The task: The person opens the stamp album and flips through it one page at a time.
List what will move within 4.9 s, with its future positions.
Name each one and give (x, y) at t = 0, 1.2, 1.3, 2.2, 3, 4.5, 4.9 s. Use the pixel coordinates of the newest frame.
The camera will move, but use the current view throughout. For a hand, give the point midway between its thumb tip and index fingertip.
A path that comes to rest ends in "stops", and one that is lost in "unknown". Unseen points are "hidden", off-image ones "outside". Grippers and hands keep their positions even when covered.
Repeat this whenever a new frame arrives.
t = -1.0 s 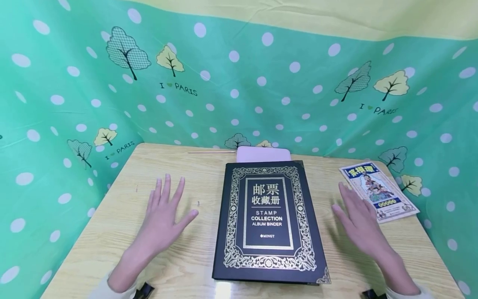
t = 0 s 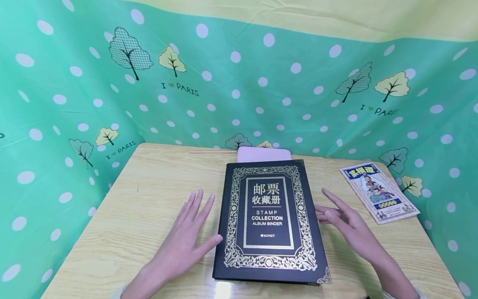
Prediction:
black stamp album cover: (268, 216) (258, 208) (255, 206) (251, 203) (234, 195) (162, 206) (160, 213)
left hand: (213, 217) (261, 259) (263, 262) (261, 263) (240, 254) (88, 224) (88, 222)
right hand: (325, 199) (327, 186) (326, 187) (325, 191) (310, 196) (293, 213) (293, 213)

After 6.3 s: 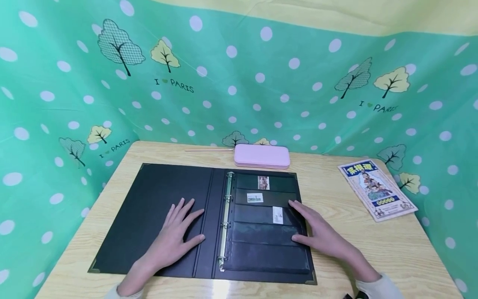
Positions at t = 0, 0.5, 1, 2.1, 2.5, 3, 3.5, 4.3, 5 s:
right hand: (288, 219) (290, 214) (292, 196) (287, 191) unknown

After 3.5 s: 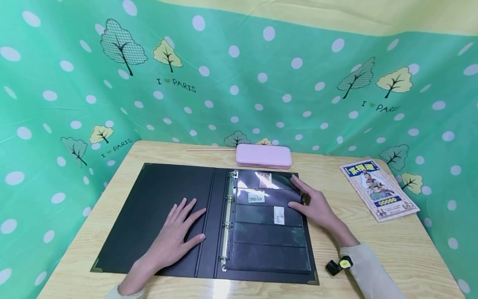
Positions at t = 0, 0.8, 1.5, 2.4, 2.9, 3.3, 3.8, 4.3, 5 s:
black album page with three stamps: (269, 219) (270, 218) (265, 212) (243, 218) (239, 221) (235, 221) (223, 216) (208, 212) (200, 208)
right hand: (289, 190) (309, 191) (313, 192) (282, 198) (274, 200) (281, 198) (294, 193) (293, 187) (284, 204)

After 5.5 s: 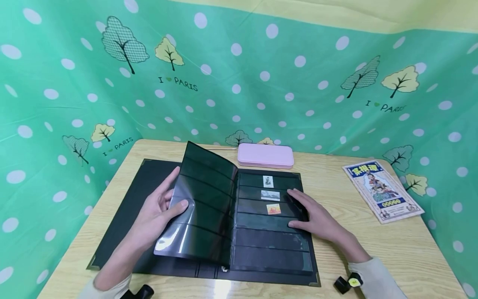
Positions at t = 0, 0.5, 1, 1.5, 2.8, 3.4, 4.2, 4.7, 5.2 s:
black album page with three stamps: (201, 207) (190, 205) (179, 215) (184, 216) (190, 219) stops
left hand: (179, 185) (170, 180) (154, 186) (155, 197) (170, 207) (181, 208) stops
right hand: (286, 207) (286, 208) (286, 207) (287, 208) (286, 208) (289, 196) stops

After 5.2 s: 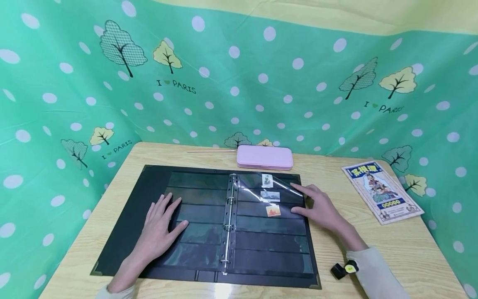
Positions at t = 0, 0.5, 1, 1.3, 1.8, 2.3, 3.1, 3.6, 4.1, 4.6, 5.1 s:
black album page with three stamps: (270, 222) (271, 221) (272, 220) (271, 219) (267, 214) (248, 223) (236, 222) (224, 219) (209, 214) (199, 212) (200, 210)
right hand: (290, 197) (297, 194) (306, 199) (310, 200) (317, 195) (291, 204) (273, 212) (285, 205) (296, 195) (296, 187) (289, 196)

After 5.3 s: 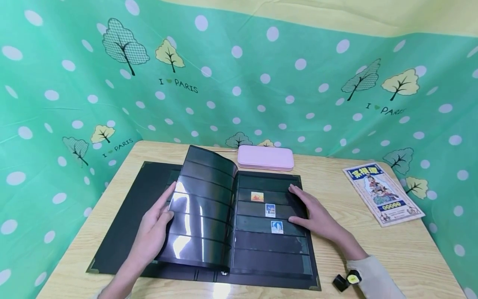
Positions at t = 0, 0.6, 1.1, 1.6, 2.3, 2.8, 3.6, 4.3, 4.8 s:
black album page with three stamps: (201, 208) (203, 208) (198, 206) (190, 206) (182, 215) (186, 220) stops
left hand: (168, 197) (170, 192) (166, 186) (151, 190) (142, 202) (150, 212) (157, 214) (163, 217) (163, 217)

